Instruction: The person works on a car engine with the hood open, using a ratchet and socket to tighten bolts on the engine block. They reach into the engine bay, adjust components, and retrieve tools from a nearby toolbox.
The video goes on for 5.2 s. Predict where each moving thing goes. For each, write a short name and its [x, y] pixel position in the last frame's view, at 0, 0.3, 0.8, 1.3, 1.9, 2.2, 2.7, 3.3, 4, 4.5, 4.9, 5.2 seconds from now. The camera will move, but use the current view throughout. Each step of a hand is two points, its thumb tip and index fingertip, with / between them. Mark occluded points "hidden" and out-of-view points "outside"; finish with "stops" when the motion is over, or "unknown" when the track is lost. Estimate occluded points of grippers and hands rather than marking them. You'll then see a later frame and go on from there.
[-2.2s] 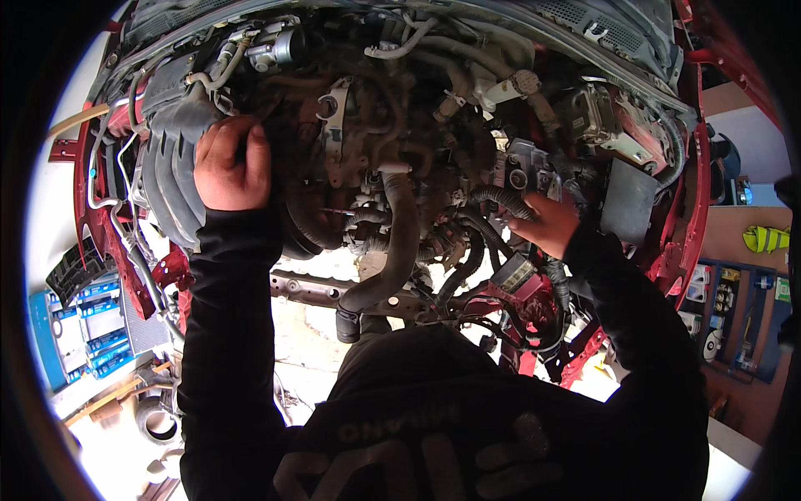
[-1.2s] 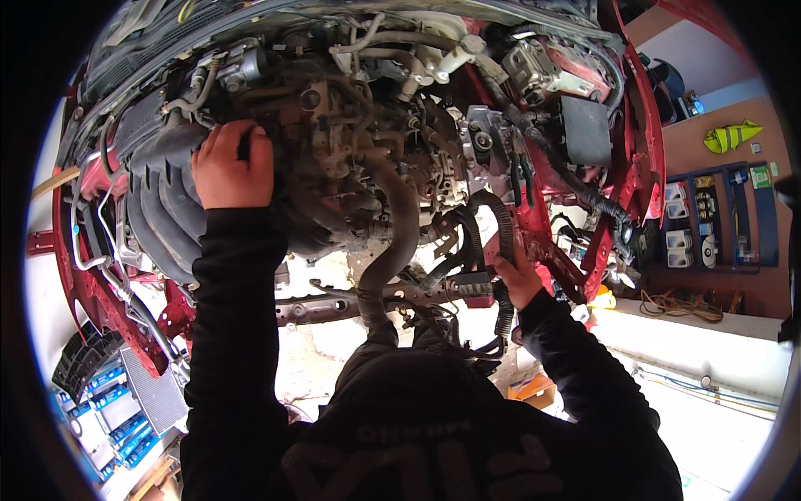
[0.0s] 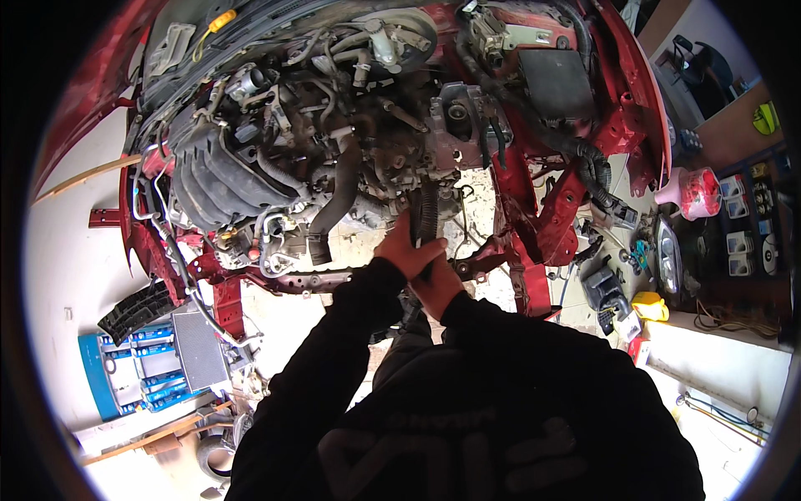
black corrugated wiring harness: [427, 223] [424, 237] [417, 252] [411, 257] hidden hidden hidden hidden hidden hidden hidden hidden
left hand: [440, 243]/[404, 213] [436, 266]/[404, 236] [412, 293]/[397, 259] [408, 308]/[408, 271] [414, 219]/[414, 198] [450, 182]/[449, 166] [435, 140]/[447, 148] [420, 161]/[425, 166] [421, 165]/[416, 163] [437, 172]/[422, 166] [442, 170]/[435, 164] [434, 169]/[444, 171]
right hand: [406, 278]/[423, 258] [409, 294]/[411, 274] [456, 247]/[454, 247] [423, 265]/[429, 251] [413, 120]/[423, 114] [391, 128]/[406, 119] [387, 124]/[393, 118] [389, 110]/[393, 99] [405, 111]/[411, 106] stops

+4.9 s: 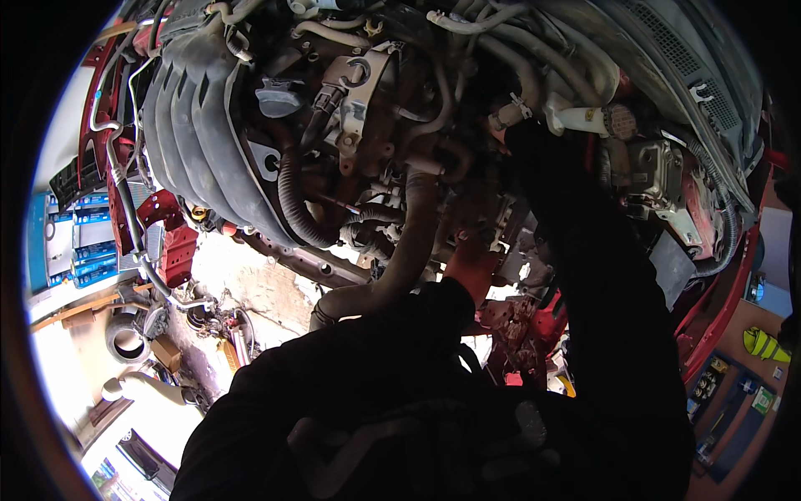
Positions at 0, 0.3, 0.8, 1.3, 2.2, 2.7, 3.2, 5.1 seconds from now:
left hand: [496, 255]/[491, 239] [486, 240]/[492, 243] [482, 246]/[488, 244] [482, 242]/[477, 241] [479, 232]/[478, 235] [484, 233]/[492, 243] [472, 227]/[480, 237] [489, 243]/[487, 211]

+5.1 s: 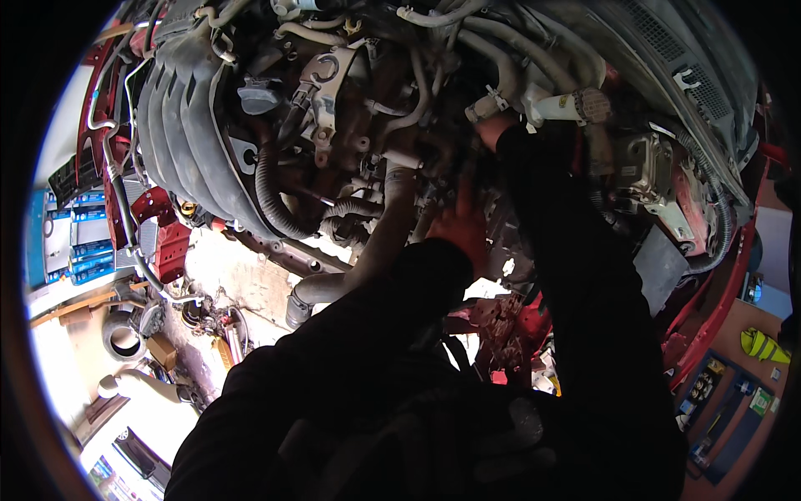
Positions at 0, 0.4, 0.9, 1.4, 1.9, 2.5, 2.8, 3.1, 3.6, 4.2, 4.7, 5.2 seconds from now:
small silver socket tool: [688, 79] [688, 79] [688, 79] [670, 70] [515, 226] [488, 205] [490, 170] [484, 151] [478, 141] stops
left hand: [474, 239]/[472, 207] [474, 255]/[479, 208] [450, 233]/[466, 198] [448, 237]/[458, 215] [487, 247]/[498, 213] [478, 198]/[472, 203] [478, 206]/[467, 197] [473, 238]/[466, 225] stops
right hand: [466, 116]/[470, 107] [486, 154]/[496, 143] [697, 91]/[700, 96] [674, 75]/[675, 75] [505, 249]/[516, 240] [496, 200]/[487, 193] [497, 186]/[495, 176] [485, 157]/[489, 144] [475, 149]/[481, 141] [479, 147]/[487, 143] [477, 148]/[484, 143] [487, 136]/[486, 153]

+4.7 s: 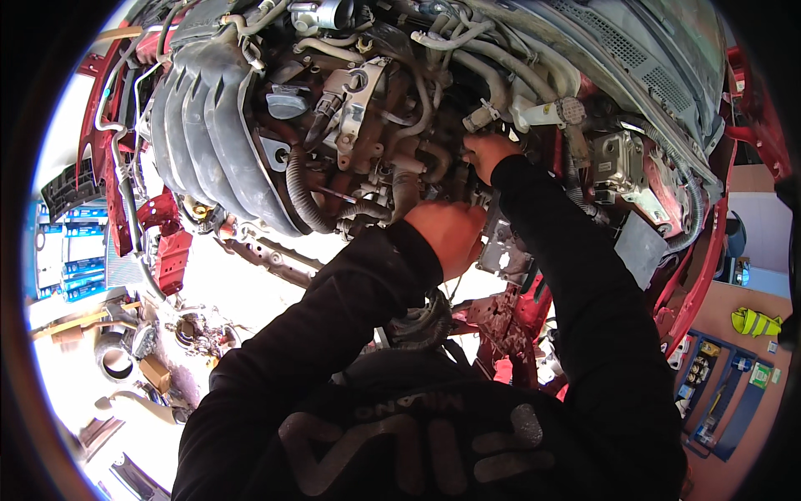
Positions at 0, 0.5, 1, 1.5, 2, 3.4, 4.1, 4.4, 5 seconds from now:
left hand: [471, 239]/[468, 225] [471, 238]/[465, 226] [473, 240]/[467, 229] [478, 245]/[471, 235] [477, 240]/[471, 231] [446, 180]/[450, 172] [422, 477]/[434, 472] [412, 472]/[424, 467] [408, 402]/[415, 392]
right hand: [467, 156]/[473, 151] [476, 145]/[474, 161] [471, 148]/[469, 163] [463, 149]/[475, 165] [471, 146]/[471, 165] [448, 401]/[452, 393] outside outside outside

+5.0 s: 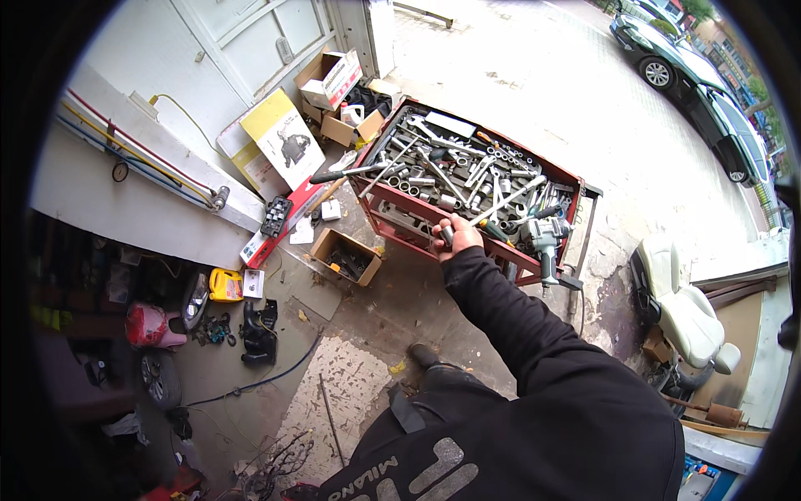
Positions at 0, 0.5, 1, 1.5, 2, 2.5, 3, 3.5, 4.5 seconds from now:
long steel socket wrench: [501, 204] [236, 306] outside outside outside outside outside [329, 426] [459, 169]
left hand: [362, 457]/[356, 454] [387, 433]/[378, 428] outside outside outside outside outside [375, 492]/[363, 487] [407, 467]/[398, 466]
right hand: [451, 216]/[448, 219] [334, 334]/[338, 333] outside outside outside outside outside [407, 391]/[409, 383] [503, 187]/[507, 176]

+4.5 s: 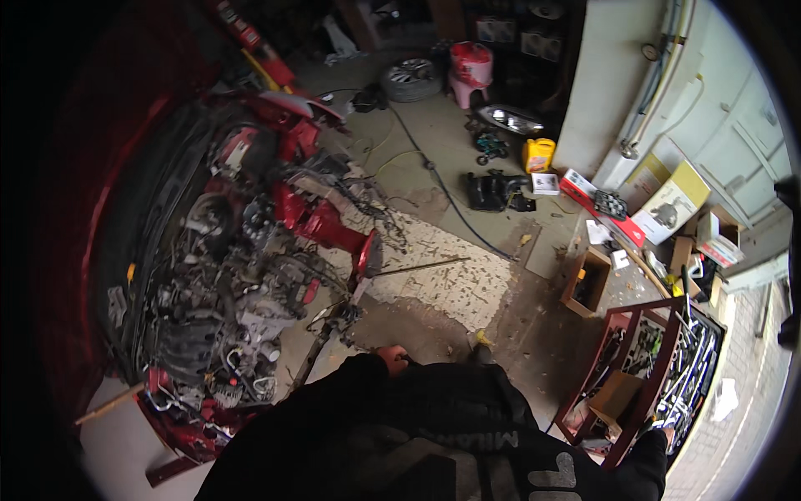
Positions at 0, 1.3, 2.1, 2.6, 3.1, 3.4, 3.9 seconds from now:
left hand: [407, 364]/[401, 352] [202, 314]/[191, 307] [199, 315]/[189, 313] stops
right hand: [664, 426]/[671, 427] [288, 296]/[279, 286] [209, 320]/[205, 312] [247, 270]/[245, 268] [250, 269]/[249, 268] [233, 265]/[232, 262] [188, 283]/[186, 281]

